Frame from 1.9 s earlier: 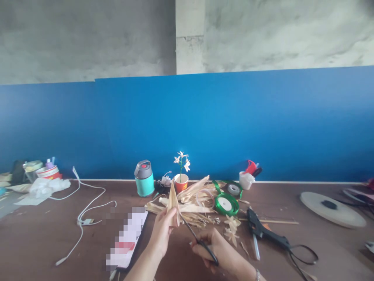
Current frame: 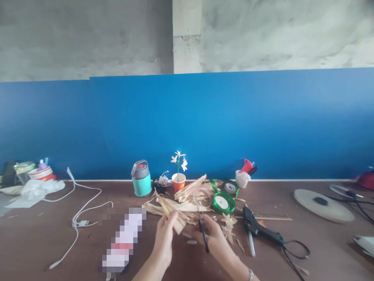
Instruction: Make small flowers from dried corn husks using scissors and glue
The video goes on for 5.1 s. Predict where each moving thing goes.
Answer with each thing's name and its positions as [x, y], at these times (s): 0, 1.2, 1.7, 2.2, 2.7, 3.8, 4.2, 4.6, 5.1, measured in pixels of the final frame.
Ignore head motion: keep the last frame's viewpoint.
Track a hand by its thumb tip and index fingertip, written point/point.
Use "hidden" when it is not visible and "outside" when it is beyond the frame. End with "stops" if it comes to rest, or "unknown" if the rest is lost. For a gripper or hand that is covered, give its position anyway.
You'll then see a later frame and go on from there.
black-handled scissors: [201, 225] [194, 235] stops
tapered dried corn husk: [171, 212] [170, 207] [170, 206] stops
right hand: [191, 234]/[196, 224] [184, 244]/[186, 243] [185, 241]/[187, 245] [185, 240]/[188, 243] [186, 239]/[190, 246] [186, 241]/[190, 247] [186, 243]/[190, 248] [188, 243]/[190, 251] [190, 247]/[190, 250]

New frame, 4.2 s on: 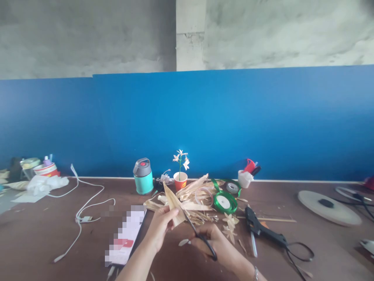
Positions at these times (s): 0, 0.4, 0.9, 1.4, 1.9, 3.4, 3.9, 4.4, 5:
tapered dried corn husk: [174, 204] [174, 203] [174, 205] [174, 205] [167, 199] [169, 202] stops
left hand: [181, 209]/[181, 213] [180, 207]/[180, 213] [179, 209]/[181, 214] [179, 210]/[180, 214] [174, 203]/[174, 204] [177, 206]/[177, 210] [177, 205]/[178, 210] [178, 206]/[176, 213] [179, 207]/[179, 209]
right hand: [187, 241]/[191, 246] [189, 242]/[191, 249] [191, 246]/[191, 249] [191, 247]/[192, 246] [192, 247]/[191, 247] [192, 244]/[193, 250] [193, 244]/[195, 250] [194, 244]/[194, 250] [196, 243]/[194, 247]

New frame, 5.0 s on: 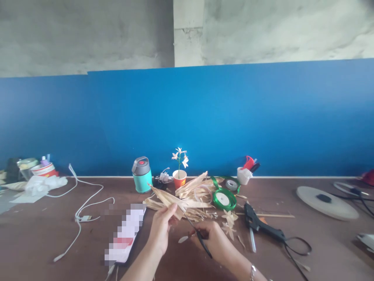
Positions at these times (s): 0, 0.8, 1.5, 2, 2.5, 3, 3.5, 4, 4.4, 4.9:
black-handled scissors: [198, 234] [198, 232] [198, 234] [198, 233] [197, 227] [206, 217] [205, 218] [205, 217] [195, 229] [196, 227]
tapered dried corn husk: [168, 201] [169, 202] [174, 205] [176, 205] [167, 201] [181, 208] [180, 206] [181, 203] [167, 194] [175, 200]
left hand: [178, 205]/[178, 207] [181, 206]/[182, 212] [186, 210]/[188, 217] [185, 210]/[187, 211] [173, 202]/[172, 202] [187, 212]/[190, 211] [187, 211]/[188, 209] [187, 212]/[187, 211] [173, 202]/[173, 202] [182, 208]/[182, 207]
right hand: [195, 240]/[193, 244] [194, 239]/[191, 240] [193, 236]/[190, 237] [192, 236]/[189, 237] [190, 234]/[191, 231] [197, 225]/[199, 216] [193, 226]/[197, 214] [194, 222]/[199, 217] [188, 234]/[189, 240] [188, 231]/[190, 236]

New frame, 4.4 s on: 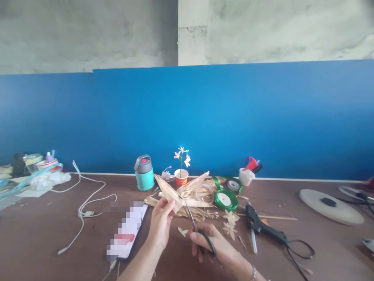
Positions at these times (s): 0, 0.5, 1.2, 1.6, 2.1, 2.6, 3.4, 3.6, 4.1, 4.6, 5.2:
tapered dried corn husk: [168, 193] [177, 199] [176, 197] [175, 198] [175, 196] [176, 199] [177, 198] stops
left hand: [175, 200]/[174, 201] [184, 206]/[183, 206] [183, 206]/[182, 205] [182, 206]/[182, 204] [182, 206]/[181, 204] [183, 206]/[182, 205] [184, 207]/[183, 207] [183, 206]/[183, 205] [183, 207]/[184, 206] [184, 206]/[184, 204] [184, 207]/[186, 207]

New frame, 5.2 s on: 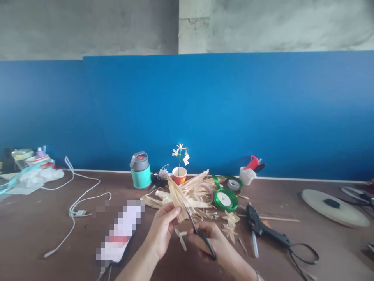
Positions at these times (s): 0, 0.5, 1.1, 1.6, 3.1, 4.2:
black-handled scissors: [196, 230] [197, 232] [196, 230] [197, 231] [200, 227] [206, 219]
tapered dried corn husk: [177, 198] [177, 199] [177, 198] [177, 198] [169, 192] [176, 207]
left hand: [182, 207]/[184, 207] [183, 207]/[183, 206] [182, 208]/[184, 207] [181, 207]/[182, 205] [175, 202]/[174, 200] [182, 208]/[183, 214]
right hand: [185, 236]/[188, 238] [186, 234]/[189, 238] [186, 234]/[191, 240] [186, 235]/[190, 242] [194, 233]/[194, 233] [192, 224]/[200, 217]

